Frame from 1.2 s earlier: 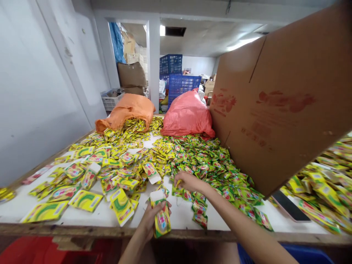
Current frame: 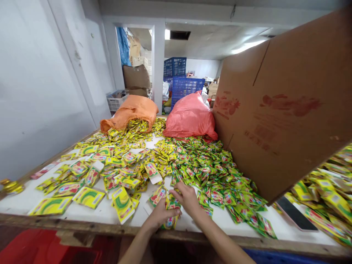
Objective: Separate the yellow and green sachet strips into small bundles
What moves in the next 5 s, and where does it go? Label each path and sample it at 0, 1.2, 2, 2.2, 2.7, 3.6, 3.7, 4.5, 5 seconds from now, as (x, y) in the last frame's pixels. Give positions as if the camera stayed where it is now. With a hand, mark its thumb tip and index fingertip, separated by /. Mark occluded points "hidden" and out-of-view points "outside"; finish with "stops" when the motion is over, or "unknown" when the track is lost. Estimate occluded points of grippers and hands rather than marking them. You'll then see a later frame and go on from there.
bunch of yellow and green sachets: hidden hidden hidden hidden hidden hidden hidden (192, 185) (189, 206)
left hand: (181, 210)/(181, 206) (175, 207)/(171, 191) (171, 209)/(174, 205) (171, 208)/(173, 205) (171, 204)/(173, 204) (165, 212)/(159, 188) (160, 203)/(149, 183) (166, 200)/(165, 195) (167, 202)/(167, 197)
right hand: (170, 190)/(172, 192) (172, 203)/(171, 199) (176, 209)/(173, 204) (176, 208)/(172, 204) (177, 205)/(174, 205) (170, 198)/(167, 194) (165, 196)/(161, 195) (192, 181)/(191, 181) (190, 206)/(193, 202)

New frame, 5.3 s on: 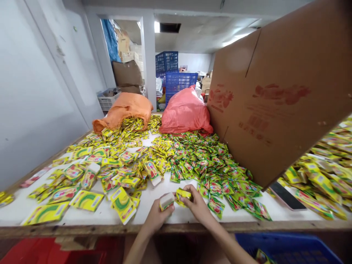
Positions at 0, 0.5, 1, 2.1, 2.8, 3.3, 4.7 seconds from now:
small yellow carton: (167, 202) (167, 208) (169, 211) (168, 211) (172, 209) (172, 208) hidden
bunch of yellow and green sachets: (183, 196) (171, 189) (167, 194) (165, 201) hidden hidden hidden
left hand: (175, 206)/(176, 197) (178, 204)/(178, 201) (178, 205)/(179, 205) (178, 208)/(178, 200) (171, 204)/(166, 194) (170, 203)/(170, 194) (110, 214)/(129, 197)
right hand: (182, 198)/(184, 193) (177, 189)/(173, 182) (172, 196)/(164, 185) (172, 198)/(171, 200) (179, 198)/(176, 197) (179, 198)/(175, 192) (242, 214)/(238, 209)

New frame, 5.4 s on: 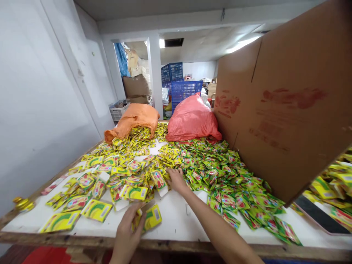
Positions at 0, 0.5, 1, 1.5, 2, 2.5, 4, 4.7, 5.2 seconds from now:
small yellow carton: (136, 219) (139, 210) (183, 229) (188, 226) (182, 223) (188, 224) (184, 226) (183, 221) (183, 224)
bunch of yellow and green sachets: hidden (216, 196) (207, 226) (203, 211) (210, 208) (193, 198) (185, 207) hidden hidden
left hand: (144, 216)/(143, 205) (141, 211)/(138, 204) (185, 219)/(184, 209) (190, 218)/(191, 206) (183, 215)/(183, 203) (192, 222)/(190, 215) (186, 218)/(186, 212) (182, 215)/(176, 202) (181, 216)/(177, 201)
right hand: (166, 177)/(165, 171) (217, 193)/(218, 196) (207, 222)/(209, 221) (198, 210)/(197, 203) (206, 203)/(206, 201) (191, 201)/(189, 198) (182, 212)/(181, 209) (192, 214)/(194, 205) (188, 211)/(186, 202)

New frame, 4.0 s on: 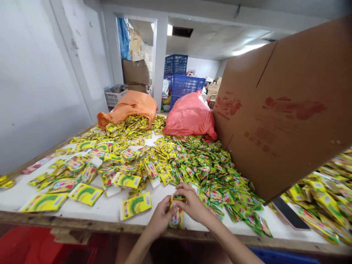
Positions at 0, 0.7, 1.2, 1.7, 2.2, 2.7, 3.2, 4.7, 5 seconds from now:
small yellow carton: (136, 205) (136, 205) (136, 205) (136, 205) (136, 205) (136, 205) (144, 198) (163, 211) (166, 212)
left hand: (178, 208)/(179, 202) (175, 204)/(170, 193) (174, 205)/(171, 192) (175, 203)/(177, 203) (173, 203)/(175, 199) (175, 207)/(179, 205) (143, 207)/(145, 190) (159, 203)/(154, 203) (161, 221)/(168, 204)
right hand: (175, 202)/(174, 199) (184, 205)/(186, 197) (181, 201)/(179, 193) (180, 204)/(176, 202) (183, 202)/(178, 199) (180, 207)/(176, 206) (221, 201)/(218, 201) unknown

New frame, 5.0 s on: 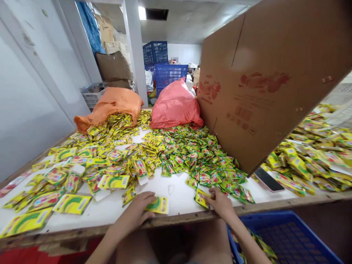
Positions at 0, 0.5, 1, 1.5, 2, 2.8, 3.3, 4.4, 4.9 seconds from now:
small yellow carton: (156, 205) (163, 202) (164, 213) (161, 207) (165, 202) (164, 202) stops
bunch of yellow and green sachets: (202, 198) (189, 190) (176, 195) (172, 187) hidden hidden hidden hidden hidden
left hand: (153, 214)/(158, 197) (160, 192)/(167, 192) (165, 197)/(172, 202) (160, 192)/(172, 201) (172, 199)/(172, 189) (166, 195)/(164, 191) (163, 194)/(165, 192) (162, 192)/(164, 190) (162, 195)/(164, 189)
right hand: (205, 195)/(209, 194) (192, 188)/(191, 182) (178, 190)/(172, 192) (170, 189)/(169, 185) (171, 185)/(170, 184) (171, 191)/(169, 190) (167, 192)/(165, 191) (167, 189)/(166, 193) (167, 191)/(165, 193)

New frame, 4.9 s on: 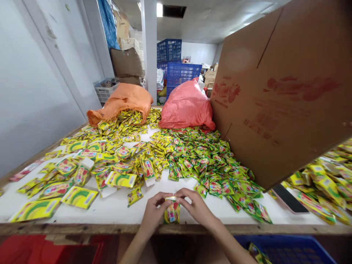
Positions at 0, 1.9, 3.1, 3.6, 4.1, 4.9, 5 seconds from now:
small yellow carton: (149, 169) (145, 165) (138, 204) (148, 212) (148, 217) (161, 202) (162, 201)
bunch of yellow and green sachets: hidden hidden (171, 189) (169, 195) (166, 200) (170, 192) (170, 193)
left hand: (171, 201)/(173, 194) (144, 175)/(155, 175) (137, 192)/(145, 188) (151, 192)/(154, 196) (156, 202)/(160, 196) (167, 205)/(160, 190) (167, 205)/(161, 191)
right hand: (177, 198)/(174, 200) (223, 223)/(219, 218) (176, 192)/(170, 188) unknown

